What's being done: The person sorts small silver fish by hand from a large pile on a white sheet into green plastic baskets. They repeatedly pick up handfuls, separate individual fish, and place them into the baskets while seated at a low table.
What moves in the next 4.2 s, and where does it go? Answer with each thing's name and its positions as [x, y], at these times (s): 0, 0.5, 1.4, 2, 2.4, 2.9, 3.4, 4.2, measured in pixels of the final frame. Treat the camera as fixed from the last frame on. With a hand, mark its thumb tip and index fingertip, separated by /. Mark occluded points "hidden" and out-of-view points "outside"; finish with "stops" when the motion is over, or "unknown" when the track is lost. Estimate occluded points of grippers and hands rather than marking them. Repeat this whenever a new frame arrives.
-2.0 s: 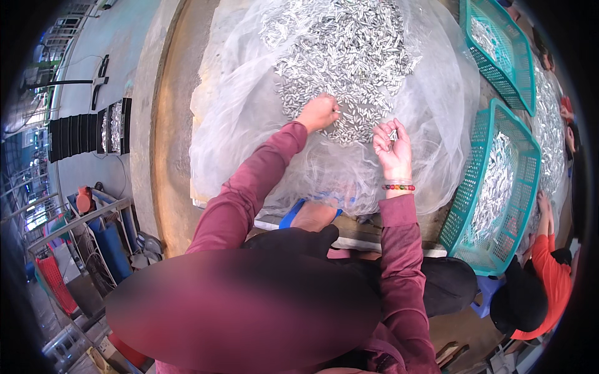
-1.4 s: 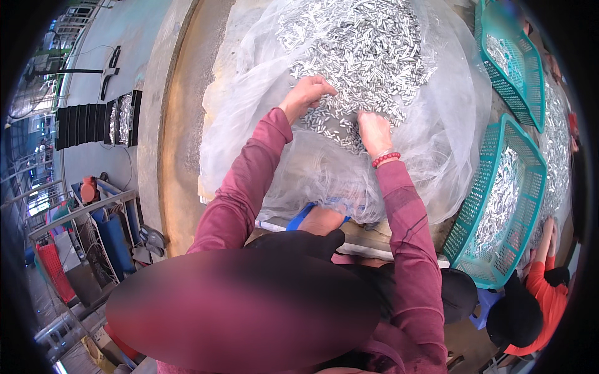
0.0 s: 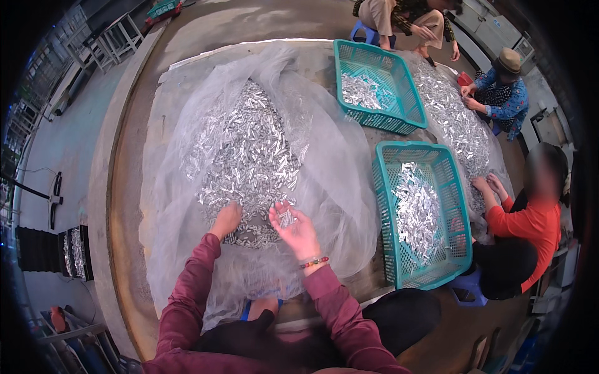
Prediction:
handful of small silver fish: [285, 218] [291, 214] [290, 230] [292, 221] [292, 223] [291, 227] [292, 226] [294, 223]
small bunch of silver fish: hidden hidden hidden [246, 204] [245, 209] [243, 215] stops
left hand: [240, 210]/[237, 210] [279, 207]/[278, 196] [271, 222]/[270, 213] [251, 213]/[249, 198] [251, 220]/[249, 205] [229, 196]/[245, 205] [235, 199]/[254, 206] [241, 209]/[245, 209]
right hand: [293, 207]/[286, 202] [299, 197]/[291, 199] [291, 213]/[288, 213] [283, 219]/[284, 222] [275, 222]/[280, 220] [281, 214]/[280, 218] [265, 222]/[271, 219] [288, 209]/[287, 212]

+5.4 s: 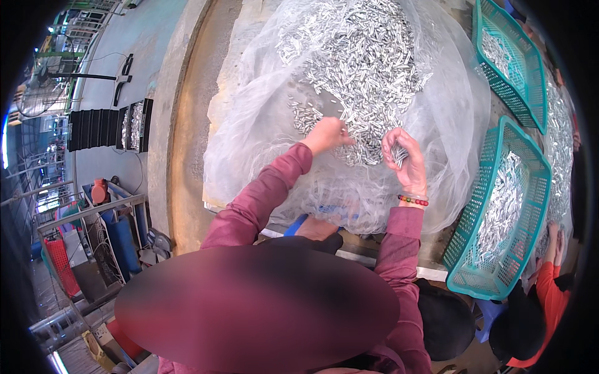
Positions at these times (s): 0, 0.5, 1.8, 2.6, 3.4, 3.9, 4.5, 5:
handful of small silver fish: [399, 155] [371, 153] [384, 139] [509, 197] hidden hidden hidden hidden
left hand: [352, 141]/[342, 136] [324, 95]/[328, 104] [349, 111]/[348, 108] [346, 125]/[351, 110] [351, 100]/[337, 106] [342, 119]/[345, 117] [360, 132]/[353, 126] [341, 128]/[331, 124]
right hand: [399, 135]/[395, 144] [368, 157]/[375, 154] [396, 130]/[386, 119] [520, 204]/[527, 186] [426, 151]/[432, 139] [360, 153]/[361, 152] [382, 151]/[389, 146] [361, 149]/[364, 140]

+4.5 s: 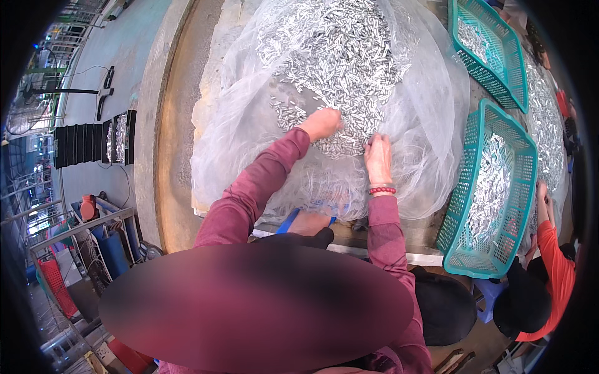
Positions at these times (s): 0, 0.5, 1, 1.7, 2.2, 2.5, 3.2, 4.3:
handful of small silver fish: hidden hidden [359, 135] [360, 129] [391, 137] hidden hidden hidden
left hand: [343, 126]/[336, 121] [324, 124]/[314, 121] [328, 112]/[328, 119] [332, 134]/[333, 131] [339, 149]/[327, 141] [334, 141]/[328, 136] [320, 133]/[320, 128] [325, 100]/[326, 103]
right hand: [366, 144]/[372, 138] [345, 143]/[348, 134] [361, 126]/[358, 126] [367, 125]/[369, 121] [398, 117]/[393, 125] [383, 134]/[390, 137] [365, 148]/[372, 147] [370, 138]/[374, 138]

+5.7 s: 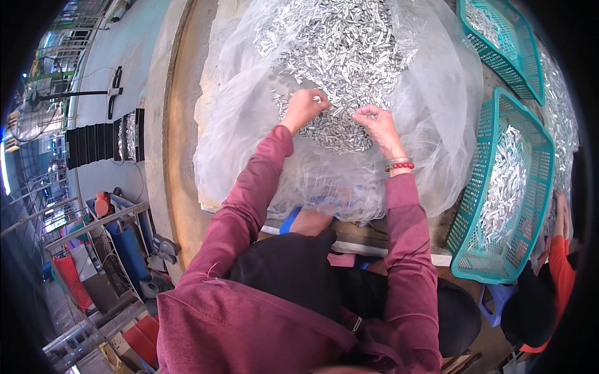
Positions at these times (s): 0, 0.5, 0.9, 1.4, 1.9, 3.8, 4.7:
handful of small silver fish: [371, 116] [386, 128] [373, 123] [360, 116] [381, 116] [399, 119] [388, 120]
left hand: [331, 102]/[327, 102] [343, 107]/[334, 107] [318, 88]/[319, 89] [329, 93]/[329, 99] [338, 105]/[335, 102] [325, 98]/[323, 103] [328, 96]/[325, 97]
right hand: [357, 116]/[359, 118] [392, 112]/[388, 114] [356, 117]/[355, 125] [346, 115]/[348, 117] [370, 116]/[369, 108] [404, 99]/[397, 107] [402, 106]/[384, 89]

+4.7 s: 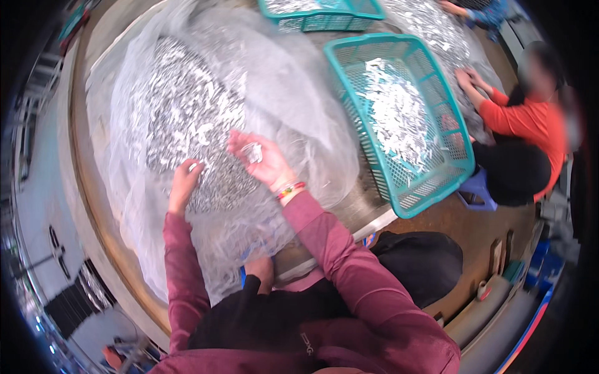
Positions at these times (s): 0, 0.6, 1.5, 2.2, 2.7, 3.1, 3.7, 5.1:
handful of small silver fish: [252, 152] [340, 105] hidden hidden hidden hidden hidden hidden
handful of small silver fish: hidden hidden hidden [233, 170] [229, 162] [240, 150] hidden hidden
small bunch of silver fish: hidden hidden hidden hidden [185, 183] [178, 186] [168, 191] hidden
left hand: [203, 166]/[202, 168] [184, 143]/[188, 128] [205, 165]/[201, 166] [192, 174]/[194, 174] [182, 172]/[190, 171] [217, 175]/[211, 174] [155, 177]/[168, 183] [204, 187]/[203, 178]
right hand: [254, 133]/[233, 132] [359, 94]/[343, 82] [233, 152]/[232, 142] [235, 176]/[231, 166] [232, 161]/[230, 159] [235, 142]/[231, 140] [243, 175]/[246, 169] [240, 167]/[236, 163]

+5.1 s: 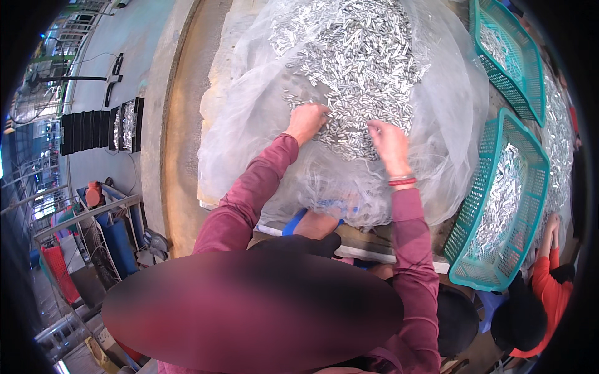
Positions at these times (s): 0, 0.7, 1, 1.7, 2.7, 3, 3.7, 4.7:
handful of small silver fish: hidden [379, 133] [392, 127] hidden [413, 135] [402, 135] [377, 134] [370, 122]
small bunch of silver fish: hidden [317, 104] [326, 120] hidden [323, 100] [330, 97] [328, 110] hidden
left hand: [323, 118]/[327, 110] [325, 97]/[326, 99] [340, 115]/[350, 114] [343, 140]/[344, 131] [331, 104]/[325, 101] [342, 104]/[340, 102] [334, 103]/[337, 105] [345, 117]/[340, 115]
right hand: [372, 130]/[371, 124] [372, 134]/[375, 129] [383, 132]/[385, 125] [370, 145]/[364, 134] [414, 120]/[407, 126] [383, 141]/[382, 141] [374, 118]/[370, 120] [368, 118]/[372, 120]

